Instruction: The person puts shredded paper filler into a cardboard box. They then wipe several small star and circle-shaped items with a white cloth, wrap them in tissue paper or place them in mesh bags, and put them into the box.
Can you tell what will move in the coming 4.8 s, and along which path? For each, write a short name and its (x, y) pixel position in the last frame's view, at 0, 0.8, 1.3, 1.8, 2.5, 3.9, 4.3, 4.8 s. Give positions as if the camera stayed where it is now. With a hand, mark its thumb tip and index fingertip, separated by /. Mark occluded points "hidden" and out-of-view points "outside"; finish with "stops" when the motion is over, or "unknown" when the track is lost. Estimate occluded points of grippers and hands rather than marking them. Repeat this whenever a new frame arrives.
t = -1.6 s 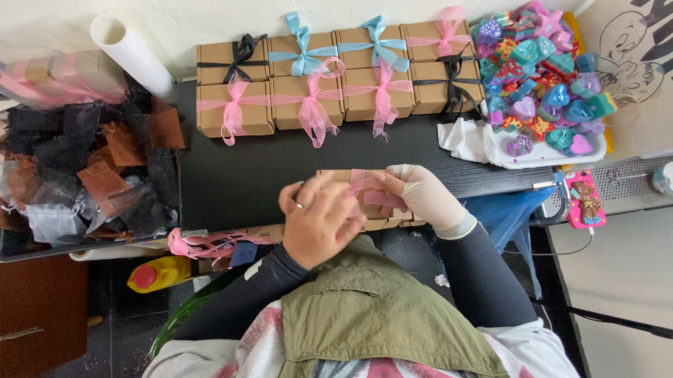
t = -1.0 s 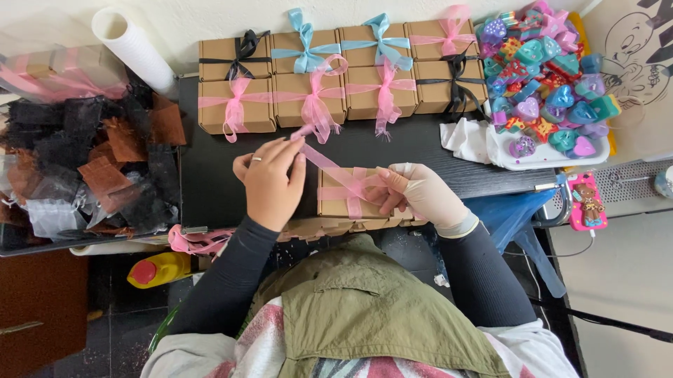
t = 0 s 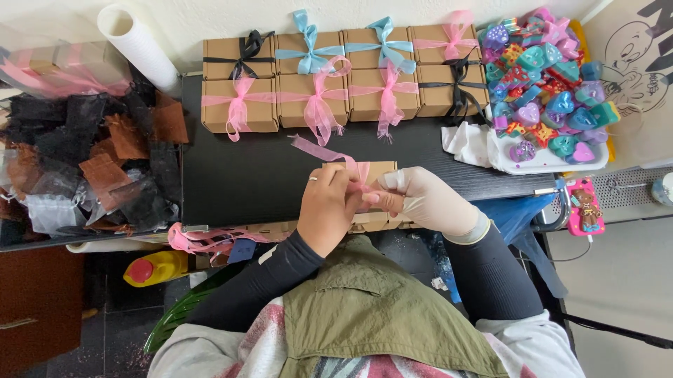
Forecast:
small cardboard gift box with pink ribbon: (363, 189) (366, 190) (365, 187) (362, 184) (365, 179) (368, 183) (370, 185) (375, 180)
sheer pink ribbon: (360, 185) (366, 177) (365, 176) (366, 178) (363, 176) (360, 181) (368, 186) (374, 179)
left hand: (359, 193)/(355, 180) (360, 187)/(359, 153) (360, 184)/(359, 155) (357, 182)/(360, 152) (354, 192)/(338, 136) (332, 213)/(325, 221) (359, 195)/(375, 183) (363, 186)/(379, 175)
right hand: (370, 201)/(369, 209) (379, 209)/(389, 196) (370, 202)/(382, 190) (420, 293)/(426, 283) (387, 209)/(399, 203) (400, 192)/(369, 180) (397, 193)/(384, 187) (402, 190)/(387, 182)

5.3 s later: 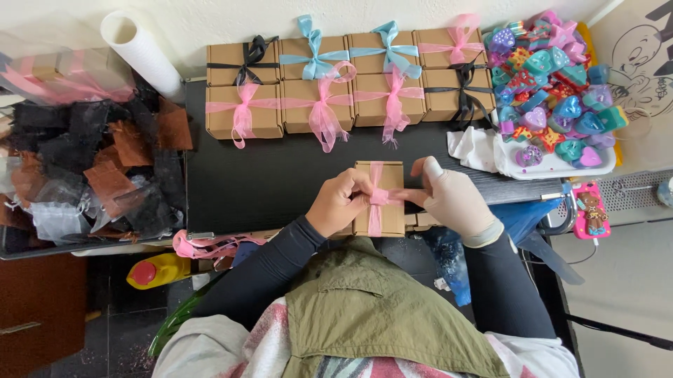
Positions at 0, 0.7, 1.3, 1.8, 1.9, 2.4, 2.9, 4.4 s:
small cardboard gift box with pink ribbon: (379, 198) (373, 190) (381, 196) (374, 197) (373, 198) (371, 193) (365, 194) (379, 180)
left hand: (370, 198)/(366, 189) (371, 185)/(369, 144) (378, 199)/(387, 197) (366, 198)/(378, 193) (368, 194)/(376, 189) (370, 193)/(362, 182) (357, 194)/(340, 179) (311, 187)/(305, 188)
right hand: (402, 194)/(420, 173) (364, 211)/(375, 213) (393, 201)/(395, 193) (384, 195)/(391, 187) (386, 191)/(397, 183) (373, 193)/(378, 191) (385, 191)/(387, 193) (371, 227)/(383, 163)

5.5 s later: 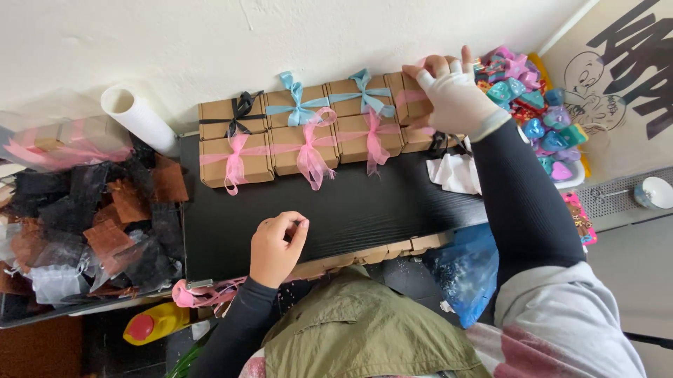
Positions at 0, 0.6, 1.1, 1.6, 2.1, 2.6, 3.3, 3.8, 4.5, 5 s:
small cardboard gift box with pink ribbon: (419, 97) (410, 72) (438, 90) stops
sheer pink ribbon: (415, 97) (415, 66) (439, 106) stops
plain cardboard box with hinged lid: hidden hidden (436, 227) (418, 230) (450, 253) (431, 237) (342, 188) stops
bunch of dark shredded paper filler: hidden hidden hidden hidden hidden hidden hidden (438, 282) (422, 272) (420, 261)
left hand: (305, 222)/(301, 223) (301, 218)/(297, 218) (312, 212)/(307, 214) (315, 211)/(312, 212) (327, 222)/(323, 223) (363, 300)/(377, 282) (337, 220)/(328, 196) (398, 294)/(400, 291) (415, 264)/(418, 261) (425, 278)/(418, 243)
right hand: (413, 129)/(407, 65) (394, 104)/(410, 44) (428, 245)/(426, 240) (411, 230)/(421, 224) (465, 278)/(457, 232) (470, 289)/(442, 226) (470, 247)/(491, 236) (443, 253)/(437, 256) (423, 276)/(425, 257) (426, 262)/(426, 251)

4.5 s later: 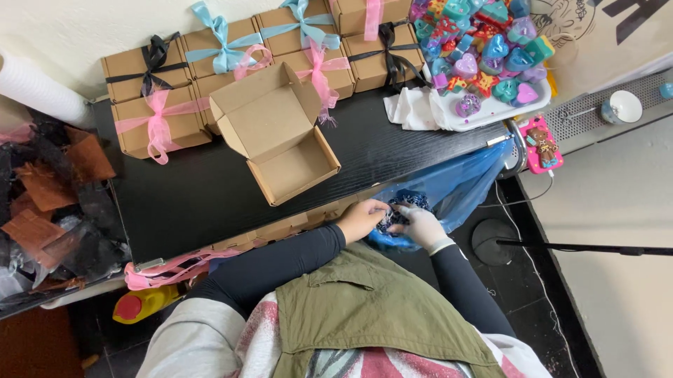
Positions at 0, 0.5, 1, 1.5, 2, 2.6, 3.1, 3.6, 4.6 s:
bunch of dark shredded paper filler: (393, 218) (388, 209) (397, 207) (404, 211) (404, 206) (403, 212) (406, 208) (429, 203) (414, 205)
left hand: (384, 212)/(387, 208) (391, 227)/(383, 191) (384, 219)/(382, 208) (387, 216)/(378, 213) (389, 228)/(386, 188) (389, 219)/(387, 215) (391, 213)/(389, 207) (390, 213)/(382, 213) (393, 217)/(392, 214)
right hand: (392, 224)/(394, 204) (392, 210)/(392, 198) (412, 201)/(408, 185) (412, 209)/(412, 206) (413, 199)/(408, 190) (410, 192)/(403, 192) (405, 211)/(407, 201) (440, 195)/(449, 194) (400, 206)/(406, 201)

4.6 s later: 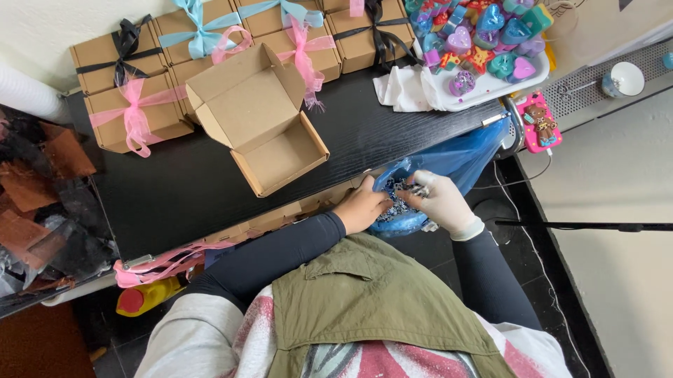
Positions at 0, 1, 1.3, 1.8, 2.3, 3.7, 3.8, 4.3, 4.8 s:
bunch of dark shredded paper filler: (411, 191) (421, 193) (414, 212) (328, 197) (336, 207) hidden hidden hidden (259, 158)
left hand: (390, 205)/(389, 202) (381, 213)/(388, 197) (393, 203)/(402, 201) (309, 144)/(351, 130) (296, 152)/(350, 136) (289, 153)/(328, 127) (292, 162)/(323, 132) (316, 177)/(332, 145) (275, 150)/(263, 116)
right hand: (396, 193)/(402, 188) (462, 192)/(431, 172) (461, 177)/(432, 213) (321, 196)/(301, 167) (319, 183)/(300, 168) (289, 217)/(259, 196) (292, 202)/(265, 179) (305, 233)/(269, 200) (332, 175)/(325, 152)

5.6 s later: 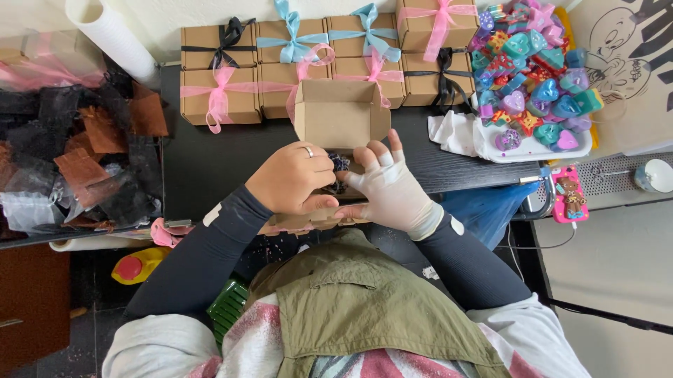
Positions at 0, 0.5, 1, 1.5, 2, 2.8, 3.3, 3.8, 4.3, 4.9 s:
bunch of dark shredded paper filler: (339, 171) (339, 171) (341, 170) (339, 171) (335, 172) (329, 170) (326, 171) (322, 165) (320, 169) (331, 173)
left hand: (339, 206)/(324, 183) (337, 211)/(329, 180) (335, 212)/(324, 179) (335, 191)/(310, 172) (334, 197)/(314, 179) (319, 197)/(313, 194) (316, 199)/(308, 197) (317, 203)/(311, 172) (316, 203)/(309, 192) (317, 204)/(304, 197)
right hand: (338, 214)/(342, 174) (351, 216)/(353, 174) (351, 216)/(354, 171) (349, 212)/(359, 168) (342, 214)/(350, 180) (336, 200)/(335, 185) (335, 199)/(341, 191) (314, 217)/(310, 187) (317, 219)/(319, 189) (344, 214)/(353, 190)

